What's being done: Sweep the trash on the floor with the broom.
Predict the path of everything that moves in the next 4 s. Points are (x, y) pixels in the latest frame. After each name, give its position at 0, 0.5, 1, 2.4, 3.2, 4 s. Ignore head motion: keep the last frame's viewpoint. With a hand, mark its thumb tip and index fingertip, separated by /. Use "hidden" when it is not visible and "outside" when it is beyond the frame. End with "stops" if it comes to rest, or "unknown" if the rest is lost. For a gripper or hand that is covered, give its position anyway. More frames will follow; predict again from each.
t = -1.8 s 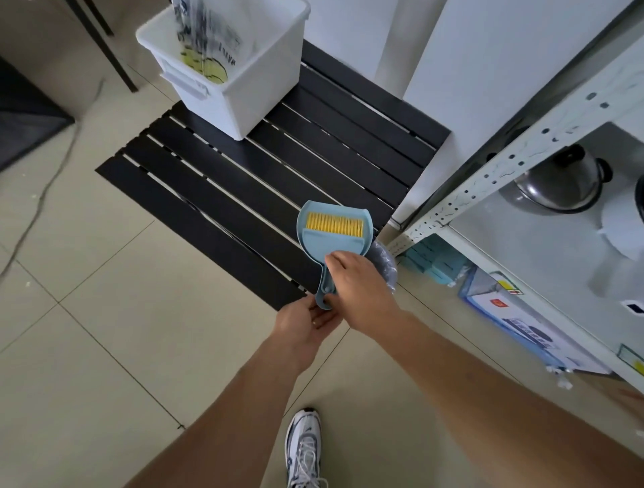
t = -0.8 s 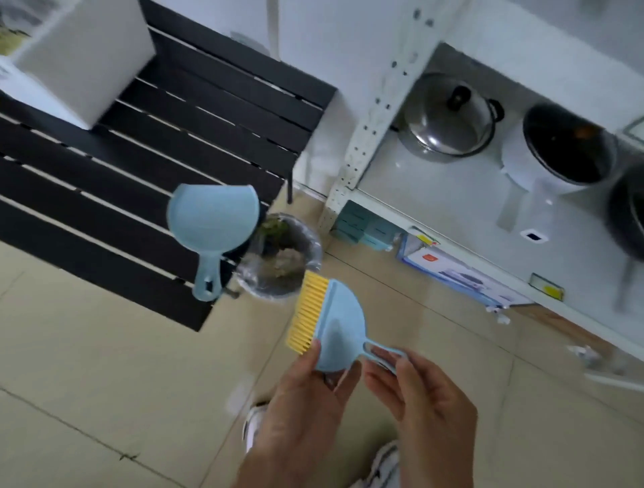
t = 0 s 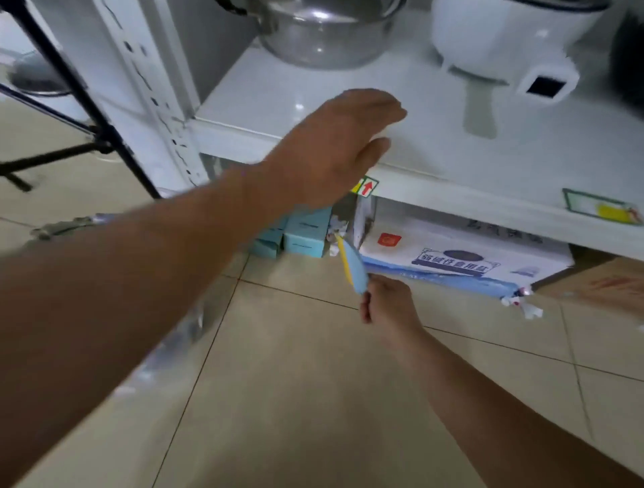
small blue hand broom with yellow bristles: (353, 266) (344, 201) (333, 261) (465, 312) (603, 296) (575, 265)
left hand: (379, 138)/(393, 112) (376, 157)/(393, 136) (376, 156)/(396, 139) (472, 193)/(483, 174) outside outside
right hand: (373, 290)/(359, 292) (345, 214)/(340, 217) (333, 274)/(331, 281) (500, 330)/(483, 331) (624, 314)/(599, 319) (576, 281)/(560, 287)

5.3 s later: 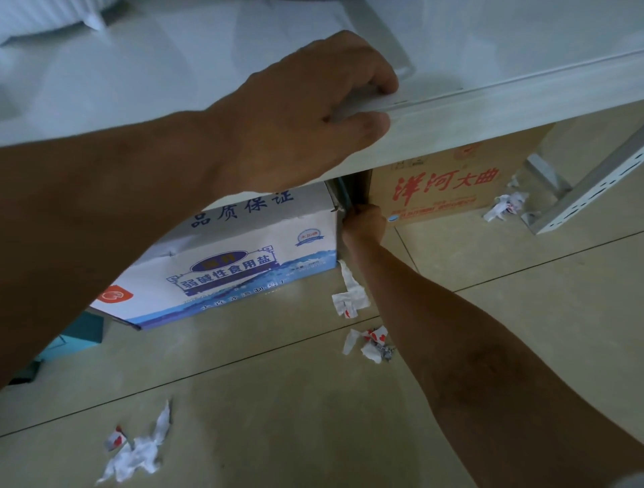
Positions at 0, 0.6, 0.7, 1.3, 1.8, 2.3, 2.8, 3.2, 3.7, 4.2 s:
small blue hand broom with yellow bristles: (347, 196) (366, 261) (368, 286) (395, 345) (530, 249) (546, 193) (528, 169) (523, 178) (516, 190) (509, 201)
bunch of torn white paper scraps: (362, 322) (362, 322) (363, 330) (344, 367) stops
left hand: (382, 106)/(389, 81) (386, 114)/(388, 84) (392, 125)/(395, 91) (386, 127)/(393, 78) (637, 83)/outside outside outside unknown
right hand: (353, 209)/(346, 216) (395, 263)/(397, 274) (392, 290)/(395, 297) (429, 358)/(439, 380) (564, 263)/(549, 254) (554, 217)/(534, 224) (537, 180)/(522, 187) unknown

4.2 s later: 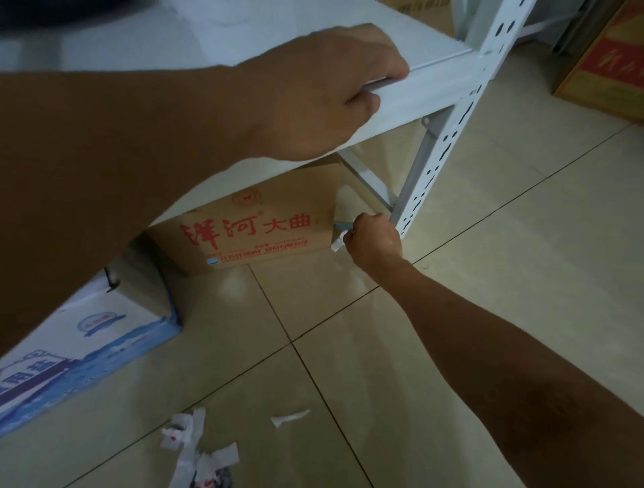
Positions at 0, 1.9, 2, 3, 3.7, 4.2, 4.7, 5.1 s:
small blue hand broom with yellow bristles: (344, 225) hidden hidden outside outside outside outside outside
bunch of torn white paper scraps: (198, 455) hidden hidden outside outside outside outside outside

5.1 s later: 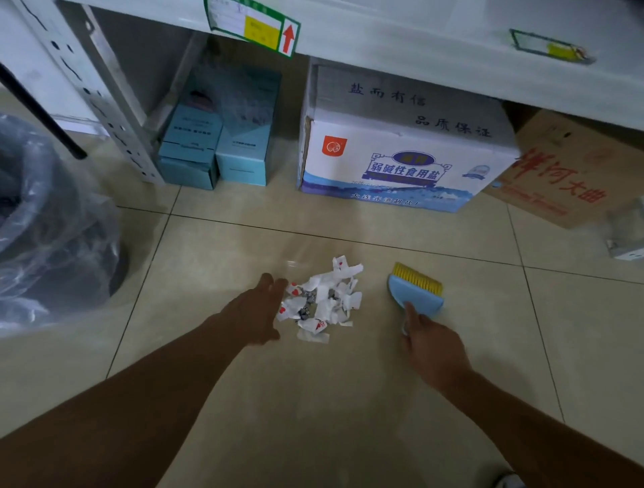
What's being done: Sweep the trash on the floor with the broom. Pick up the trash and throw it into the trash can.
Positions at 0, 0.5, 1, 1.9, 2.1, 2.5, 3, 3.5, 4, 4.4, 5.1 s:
small blue hand broom with yellow bristles: (416, 292) (403, 300) (403, 300) (403, 300) (403, 300) (403, 300) (403, 300) (403, 300) hidden hidden hidden
bunch of torn white paper scraps: (322, 300) (320, 304) (311, 309) outside outside outside stops
small white and red paper scrap: (340, 264) (340, 264) (340, 264) (340, 264) (340, 264) (340, 264) (336, 258) (323, 277) (34, 165) hidden hidden
left hand: (278, 339)/(283, 282) (302, 341)/(306, 280) (306, 317)/(301, 309) outside outside outside (259, 281)/(264, 277) (298, 299)/(296, 288) outside outside outside
right hand: (404, 333)/(408, 299) (332, 338)/(331, 267) (310, 333)/(315, 321) outside outside (2, 139)/outside (333, 270)/(334, 268) (318, 278)/(314, 278) (3, 162)/outside outside outside

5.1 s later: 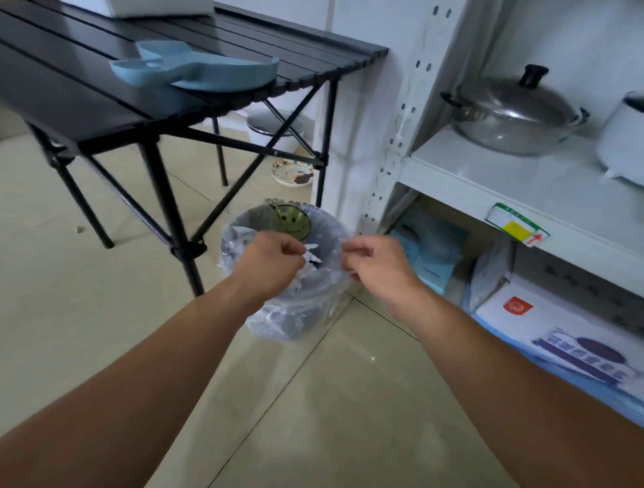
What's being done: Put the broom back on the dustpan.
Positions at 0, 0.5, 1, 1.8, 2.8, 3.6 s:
small blue hand broom with yellow bristles: hidden outside outside (455, 145) (139, 9) (167, 25)
left hand: (301, 259)/(309, 254) (476, 418)/(479, 426) outside (449, 143)/(476, 172) (86, 6)/(173, 39) (113, 33)/(185, 52)
right hand: (342, 261)/(335, 253) outside outside (480, 208)/(476, 173) (127, 13)/(138, 32) (205, 10)/(194, 39)

